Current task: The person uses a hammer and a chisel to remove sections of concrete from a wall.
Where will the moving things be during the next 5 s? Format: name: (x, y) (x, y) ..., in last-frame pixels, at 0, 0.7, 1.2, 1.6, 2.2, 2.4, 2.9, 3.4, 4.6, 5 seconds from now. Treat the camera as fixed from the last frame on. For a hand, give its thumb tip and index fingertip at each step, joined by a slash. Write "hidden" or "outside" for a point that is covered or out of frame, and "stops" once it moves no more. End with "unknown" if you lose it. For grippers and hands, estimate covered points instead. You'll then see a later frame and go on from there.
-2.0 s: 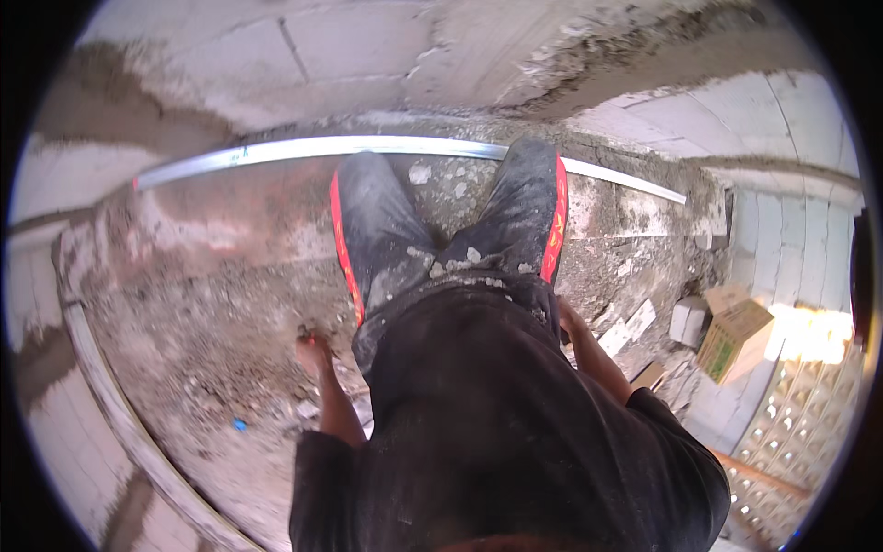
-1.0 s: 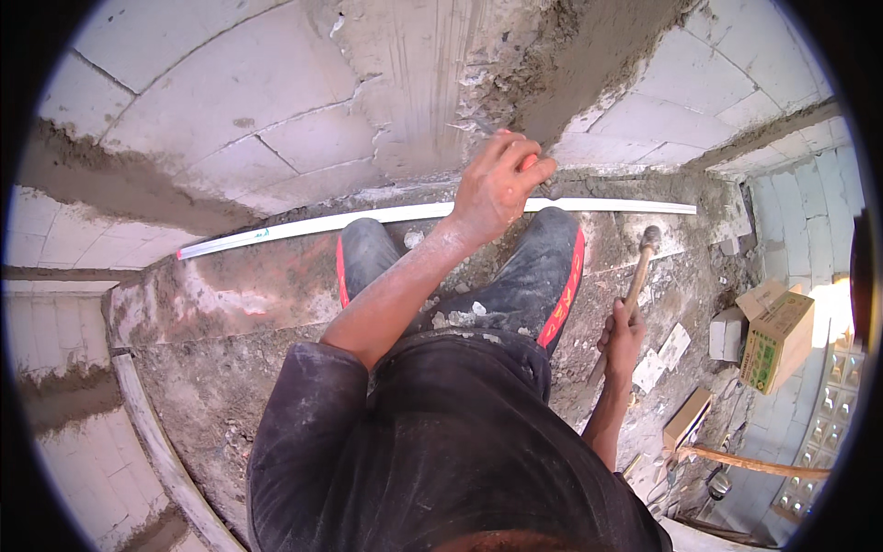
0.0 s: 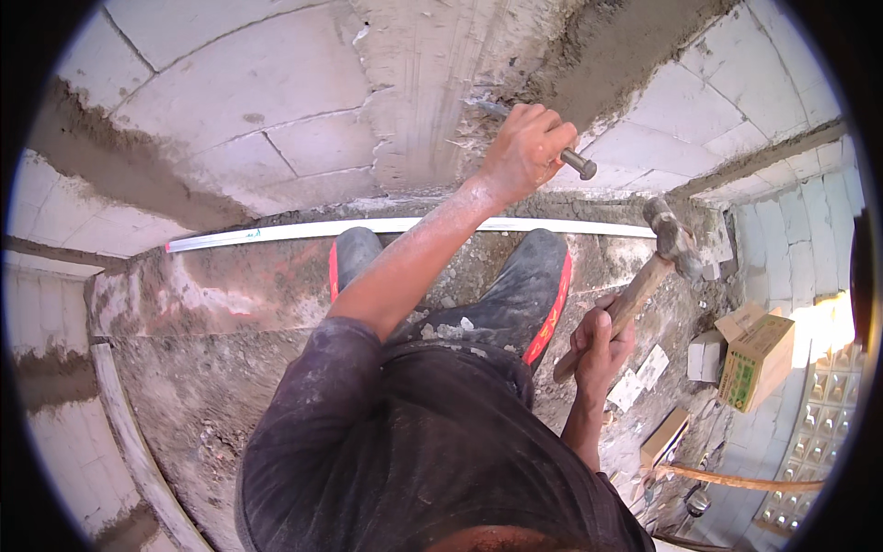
steel chisel with orange grip: (538, 138) (522, 117) (530, 124) (533, 119) (526, 116) (530, 110) (521, 114) (530, 137) (544, 116) (547, 113)
wooden-handled ball-peen hammer: (639, 287) (611, 231) (661, 277) (689, 296) (644, 230) (650, 238) (647, 225) (689, 285) (629, 221) (640, 226)
left hand: (556, 151)/(566, 143) (560, 124)/(552, 122) (552, 129)/(554, 123) (556, 126)/(559, 119) (555, 124)/(551, 115) (561, 123)/(556, 111) (558, 118)/(550, 105) (552, 153)/(553, 142) (583, 133)/(582, 115) (577, 135)/(576, 118)
right hand: (604, 311)/(602, 298) (589, 250)/(580, 261) (635, 282)/(615, 287) (663, 275)/(631, 284) (629, 243)/(604, 266) (624, 227)/(603, 241) (633, 236)/(609, 261) (679, 280)/(653, 274) (640, 232)/(623, 238) (628, 231)/(614, 246)

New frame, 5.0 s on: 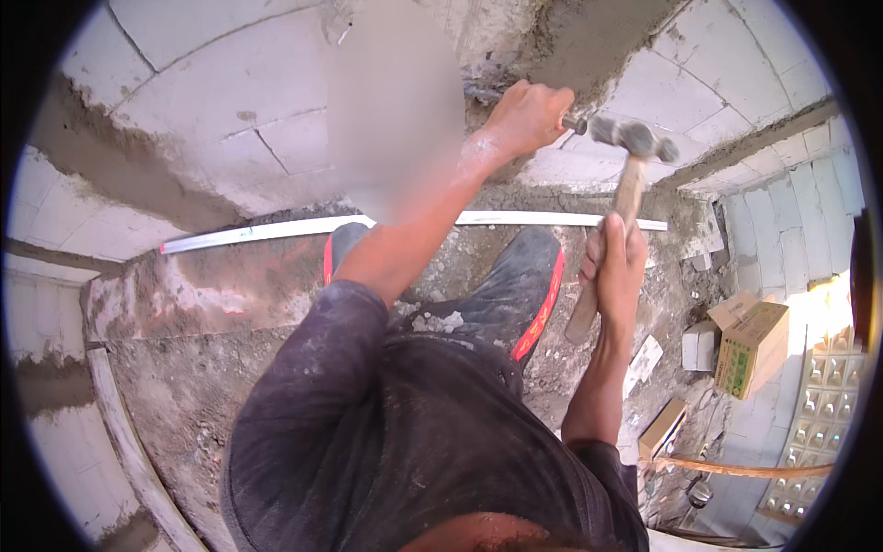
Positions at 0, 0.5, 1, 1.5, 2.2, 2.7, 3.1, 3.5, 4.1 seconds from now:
steel chisel with orange grip: (531, 110) (523, 170) (502, 156) (512, 134) (513, 118) (516, 122) (514, 123) (503, 126) (490, 132)
wooden-handled ball-peen hammer: (622, 214) (625, 268) (623, 257) (655, 255) (658, 239) (669, 241) (665, 247) (631, 235) (626, 239)
left hand: (560, 131)/(558, 114) (548, 184)/(547, 173) (524, 170)/(523, 160) (537, 149)/(533, 142) (546, 130)/(535, 121) (547, 135)/(537, 126) (544, 134)/(533, 125) (539, 136)/(529, 126) (521, 147)/(512, 134)
right hand: (610, 219)/(598, 235) (622, 264)/(602, 274) (617, 262)/(598, 267) (654, 256)/(629, 252) (674, 232)/(642, 228) (677, 235)/(651, 225) (676, 235)/(654, 226) (631, 220)/(612, 217) (623, 234)/(601, 241)

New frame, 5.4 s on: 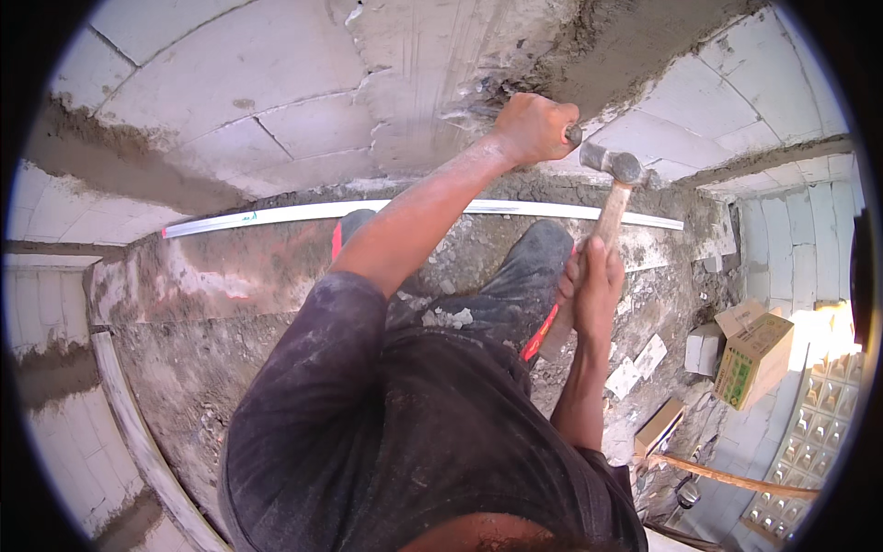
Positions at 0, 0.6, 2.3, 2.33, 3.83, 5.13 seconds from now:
steel chisel with orange grip: (535, 121) (525, 135) (518, 116) (522, 115) (516, 135) (501, 134)
wooden-handled ball-peen hammer: (607, 232) (661, 257) (663, 252) (661, 255) (670, 279) (614, 231)
left hand: (576, 136)/(566, 129) (553, 154)/(547, 141) (561, 132)/(551, 116) (562, 132)/(553, 116) (555, 150)/(547, 141) (539, 142)/(529, 131)
right hand: (607, 247)/(594, 258) (654, 254)/(631, 259) (648, 237)/(625, 239) (655, 238)/(631, 238) (679, 280)/(654, 270) (603, 224)/(585, 242)

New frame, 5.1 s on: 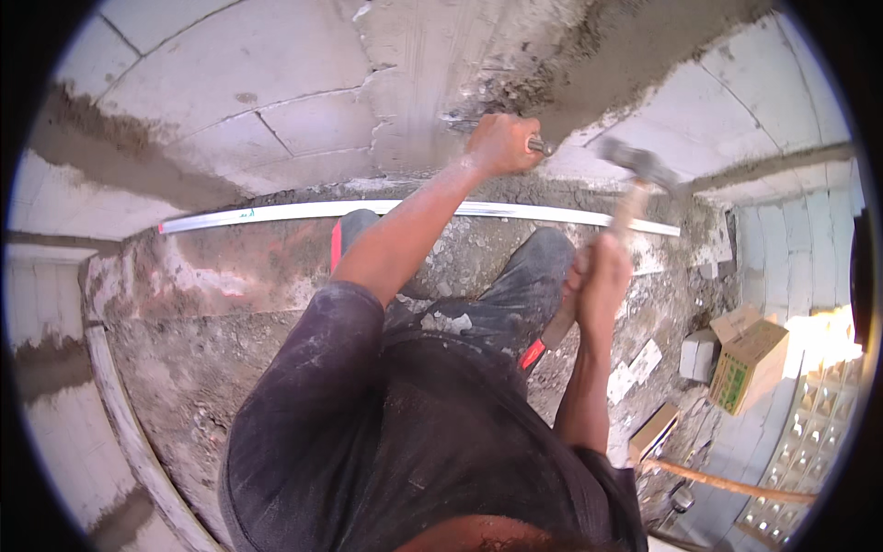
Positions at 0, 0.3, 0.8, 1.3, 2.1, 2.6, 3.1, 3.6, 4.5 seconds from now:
steel chisel with orange grip: (504, 137) (505, 138) (527, 143) (525, 141) (525, 177) (524, 163) (521, 155) (522, 151) (516, 154)
wooden-handled ball-peen hammer: (614, 235) (570, 231) (661, 281) (597, 236) (659, 252) (665, 293) (637, 278) (650, 286) (637, 302)
left hand: (541, 146)/(531, 135) (541, 152)/(533, 141) (559, 161)/(555, 150) (560, 156)/(552, 145) (549, 185)/(542, 182) (545, 174)/(547, 168) (544, 169)/(546, 158) (548, 168)/(546, 155) (548, 168)/(539, 160)
right hand: (603, 228)/(585, 245) (596, 231)/(586, 243) (664, 280)/(640, 288) (587, 239)/(571, 250) (655, 254)/(634, 254) (665, 291)/(642, 285) (629, 266)/(608, 274) (636, 268)/(614, 271) (619, 283)/(600, 278)

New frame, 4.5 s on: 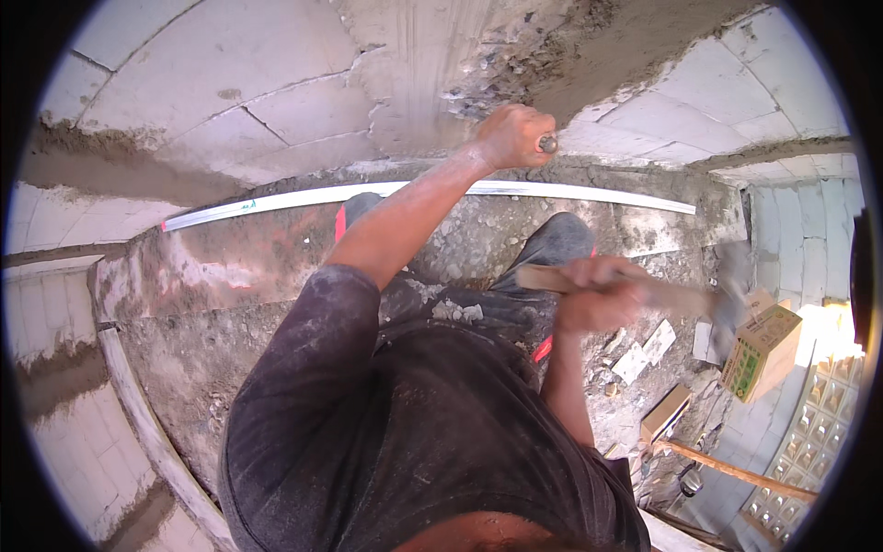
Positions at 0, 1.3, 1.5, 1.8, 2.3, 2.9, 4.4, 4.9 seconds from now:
steel chisel with orange grip: (516, 131) (510, 122) (504, 126) (472, 133) (513, 165) (500, 140) (508, 129) (512, 122)
wooden-handled ball-peen hammer: (648, 293) (567, 213) (667, 261) (579, 228) (628, 251) (659, 296) (632, 263) (671, 271)
left hand: (551, 145)/(541, 136) (545, 139)/(535, 129) (531, 143)/(525, 128) (499, 141)/(489, 131) (530, 177)/(530, 171) (518, 159)/(526, 147) (535, 147)/(532, 133) (539, 139)/(539, 126)
right hand: (629, 272)/(609, 265) (585, 220)/(569, 231) (661, 256)/(637, 252) (571, 225)/(556, 240) (633, 248)/(607, 260) (660, 292)/(634, 283) (606, 241)/(587, 246) (677, 266)/(647, 269)

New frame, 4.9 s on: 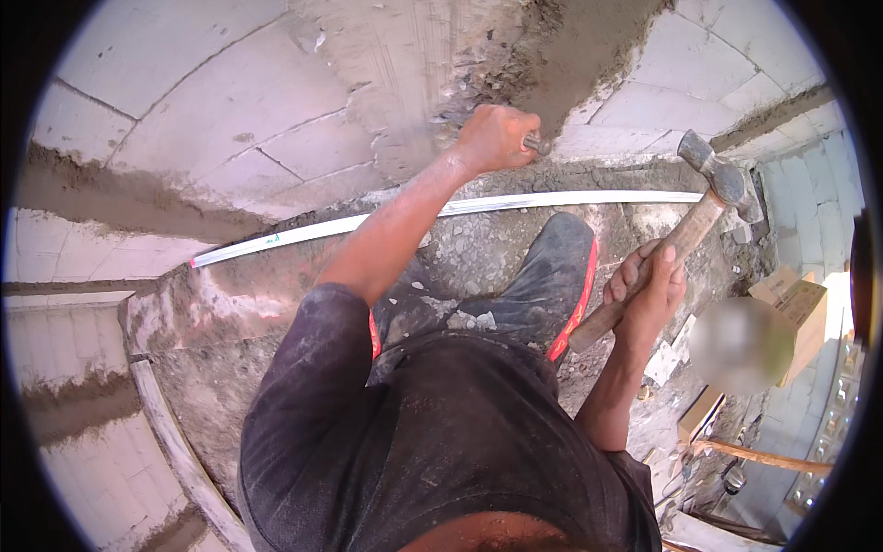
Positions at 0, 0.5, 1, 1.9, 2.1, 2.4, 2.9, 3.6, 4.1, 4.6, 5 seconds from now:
steel chisel with orange grip: (502, 135) (499, 133) (492, 149) (481, 150) (487, 217) (428, 251) (389, 267) (444, 259) (462, 245) (491, 190) (488, 173)
wooden-handled ball-peen hammer: (669, 251) (565, 228) (572, 236) (600, 251) (608, 265) (573, 285) (566, 271) (577, 226) (596, 180) (595, 172) (621, 196)
left hand: (529, 147)/(527, 135) (523, 143)/(524, 136) (518, 160)/(513, 147) (513, 165)/(506, 152) (502, 229)/(491, 223) (450, 259)/(438, 261) (405, 272)/(400, 270) (459, 260)/(447, 245) (474, 247)/(463, 246) (500, 198)/(508, 192) (523, 177)/(503, 182)
right hand: (673, 245)/(645, 254) (551, 232)/(545, 238) (567, 240)/(554, 257) (588, 249)/(581, 269) (604, 262)/(593, 278) (565, 276)/(562, 289) (559, 261)/(557, 273) (571, 214)/(564, 229) (597, 162)/(583, 176) (598, 157)/(581, 169) (641, 196)/(604, 186)

